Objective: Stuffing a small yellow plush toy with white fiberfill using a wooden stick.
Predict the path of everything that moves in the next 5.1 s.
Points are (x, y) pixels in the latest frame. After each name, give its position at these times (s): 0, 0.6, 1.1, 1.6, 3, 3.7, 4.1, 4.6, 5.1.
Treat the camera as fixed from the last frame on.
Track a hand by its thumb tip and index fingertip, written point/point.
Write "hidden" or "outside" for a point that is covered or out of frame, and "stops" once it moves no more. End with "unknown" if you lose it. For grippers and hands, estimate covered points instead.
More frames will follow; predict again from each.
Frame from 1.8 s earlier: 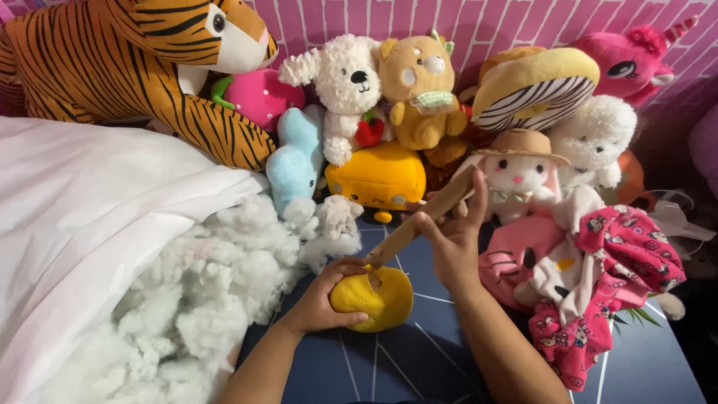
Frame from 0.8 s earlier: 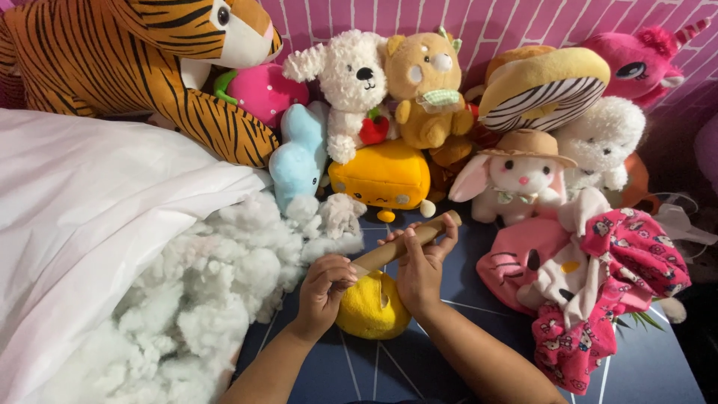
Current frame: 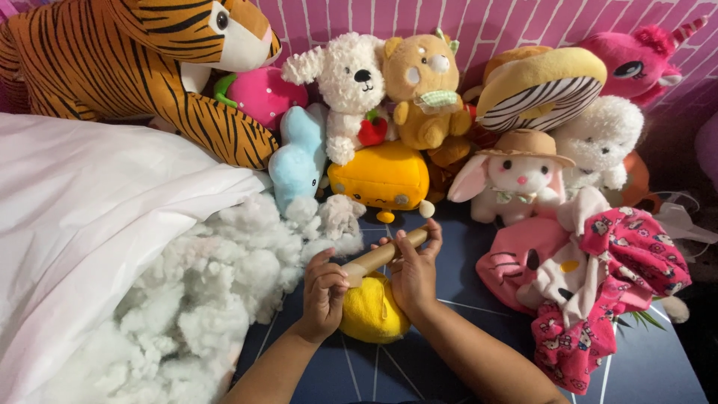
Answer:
small yellow plush toy: (374, 310) (374, 310) (374, 310) (374, 310) (374, 286) (377, 297) (376, 298) (380, 296) (375, 284)
brown tube-shaped stick: (384, 255) (402, 247) (410, 240) (413, 255) (462, 257) (431, 265) (427, 270) (446, 269) (463, 276)
left hand: (339, 286)/(345, 285) (349, 267)/(346, 268) (348, 274)/(347, 273) (347, 266)/(338, 259) (366, 311)/(353, 260) (374, 320)/(370, 270) (373, 323)/(371, 274) (380, 327)/(373, 270) (383, 315)/(364, 267)
right hand: (400, 233)/(424, 223) (408, 247)/(430, 251) (432, 226)/(450, 230) (388, 250)/(381, 238) (468, 240)/(467, 252) (418, 251)/(427, 260) (413, 256)/(419, 268) (440, 254)/(445, 266) (465, 263)/(468, 277)

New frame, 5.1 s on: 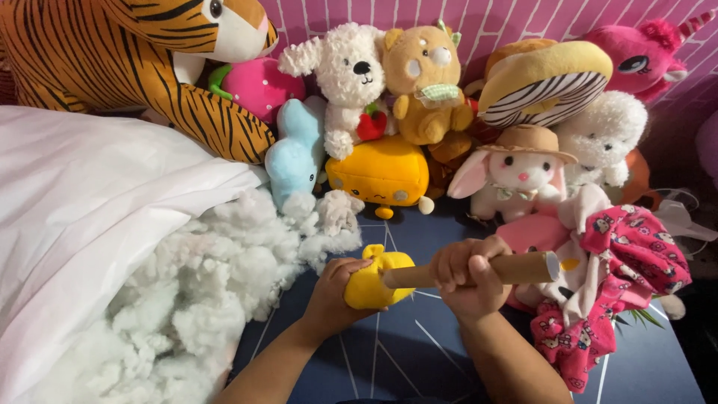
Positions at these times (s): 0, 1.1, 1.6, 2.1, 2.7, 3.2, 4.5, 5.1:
small yellow plush toy: (378, 279) (386, 262) (376, 276) (377, 274) (371, 283) (375, 279) (363, 282) (374, 275)
brown tube-shaped stick: (469, 272) (386, 308) (438, 245) (446, 248) (418, 254) (422, 252) (422, 241) (441, 276)
left hand: (385, 310)/(366, 262) (380, 291)/(373, 281) (378, 303)/(365, 266) (382, 300)/(367, 262) (382, 305)/(373, 266) (382, 315)/(361, 251) (360, 297)/(351, 257) (380, 302)/(367, 259)
right hand: (471, 259)/(474, 273) (362, 294)/(375, 298) (432, 226)/(440, 229) (447, 227)/(450, 241) (400, 241)/(409, 248) (401, 243)/(409, 247) (400, 234)/(412, 239) (435, 263)/(441, 275)

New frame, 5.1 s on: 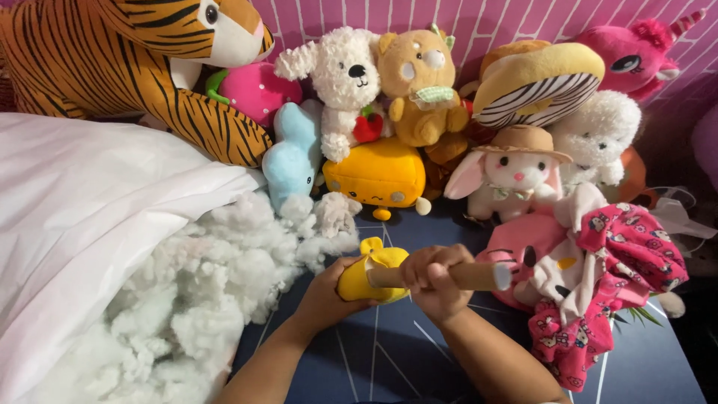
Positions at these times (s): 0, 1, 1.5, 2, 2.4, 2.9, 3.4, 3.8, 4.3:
brown tube-shaped stick: (438, 276) (394, 271) (397, 274) (426, 272) (434, 267) (434, 244) (407, 245) (431, 245) (426, 246)
left hand: (378, 304)/(364, 260) (378, 311)/(358, 280) (380, 316)/(365, 270) (377, 311)/(369, 262) (371, 309)/(360, 256) (369, 311)/(359, 252) (356, 307)/(354, 249) (368, 299)/(347, 250) (364, 289)/(347, 258)
right hand: (431, 263)/(438, 275) (371, 264)/(384, 270) (370, 269)/(386, 273) (405, 262)/(419, 270) (408, 260)/(423, 266) (411, 234)/(426, 238) (384, 244)/(394, 253) (411, 236)/(425, 232) (407, 234)/(417, 242)

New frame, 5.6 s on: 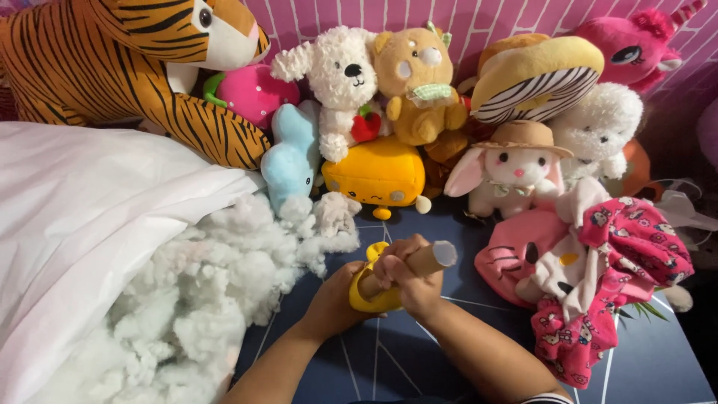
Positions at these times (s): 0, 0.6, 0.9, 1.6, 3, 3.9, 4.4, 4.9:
small yellow plush toy: (372, 285) (370, 291) (373, 282) (374, 280) (353, 275) (365, 279) (371, 283) (372, 281)
brown tube-shaped stick: (406, 269) (401, 251) (433, 263) (434, 250) (416, 242) (425, 249) (427, 255) (416, 268)
left hand: (385, 317)/(377, 273) (375, 314)/(371, 263) (370, 301)/(357, 250) (369, 306)/(351, 255) (346, 295)/(335, 250) (363, 306)/(344, 265) (376, 309)/(363, 259) (377, 310)/(362, 262)
right hand: (387, 258)/(402, 265) (380, 249)/(387, 258) (406, 250)/(417, 260) (405, 241)/(418, 248) (393, 237)/(402, 244) (406, 236)/(417, 245) (410, 240)/(420, 250) (400, 255)/(412, 265)

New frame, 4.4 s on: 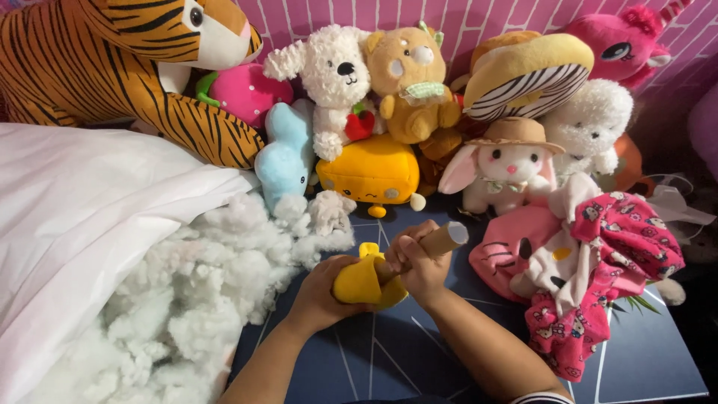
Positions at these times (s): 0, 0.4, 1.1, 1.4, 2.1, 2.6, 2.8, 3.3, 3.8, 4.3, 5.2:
small yellow plush toy: (367, 281) (368, 279) (369, 284) (364, 277) (366, 275) (356, 272) (348, 273) (352, 274) (368, 278) (367, 283) (373, 281)
brown tube-shaped stick: (421, 251) (410, 265) (400, 259) (404, 256) (437, 256) (430, 248) (403, 246) (427, 250) (425, 261) (406, 260) (430, 264)
left hand: (372, 307)/(358, 258) (373, 308)/(357, 260) (376, 307)/(366, 263) (373, 304)/(358, 251) (363, 298)/(349, 247) (354, 291)/(341, 244) (344, 290)/(337, 244) (348, 290)/(327, 260) (367, 303)/(356, 258) (372, 309)/(357, 266) (368, 305)/(362, 256)
right hand: (404, 237)/(414, 247) (394, 252)/(406, 261) (379, 250)/(393, 257) (379, 250)/(390, 260) (411, 242)/(424, 255) (404, 234)/(416, 241) (380, 238)/(389, 251) (409, 236)/(421, 244) (406, 249)/(417, 258) (390, 250)/(401, 257) (407, 254)/(423, 266)

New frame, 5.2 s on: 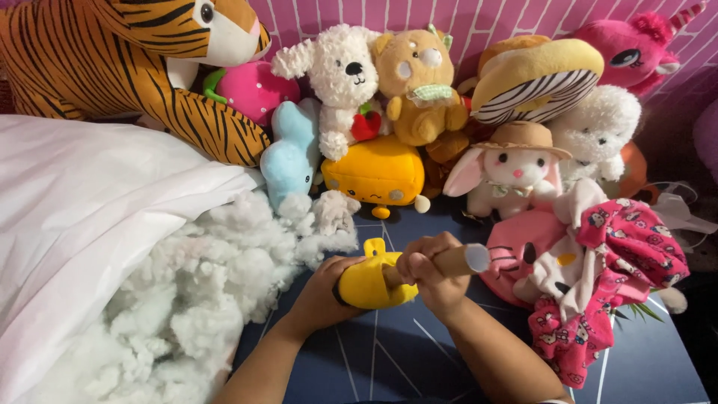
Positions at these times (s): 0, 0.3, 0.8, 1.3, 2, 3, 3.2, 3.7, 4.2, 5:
small yellow plush toy: (376, 281) (369, 275) (370, 274) (366, 279) (353, 261) (352, 273) (352, 271) (351, 276) (357, 292) (337, 309)
brown tube-shaped stick: (435, 265) (423, 249) (438, 250) (419, 251) (403, 210) (420, 249) stops
left hand: (370, 305)/(365, 256) (363, 300)/(355, 253) (361, 290)/(347, 247) (363, 292)/(354, 251) (334, 274)/(319, 239) (354, 270)/(339, 250) (350, 267)/(335, 245) (333, 255)/(335, 247) (358, 294)/(349, 249) (336, 308)/(331, 269)
right hand: (412, 254)/(428, 267) (397, 239)/(406, 252) (412, 238)/(423, 249) (392, 244)/(400, 254) (392, 223)/(406, 205) (357, 270)/(358, 246) (361, 249)/(357, 237) (368, 241)/(363, 245) (394, 230)/(359, 247) (357, 266)/(370, 267)

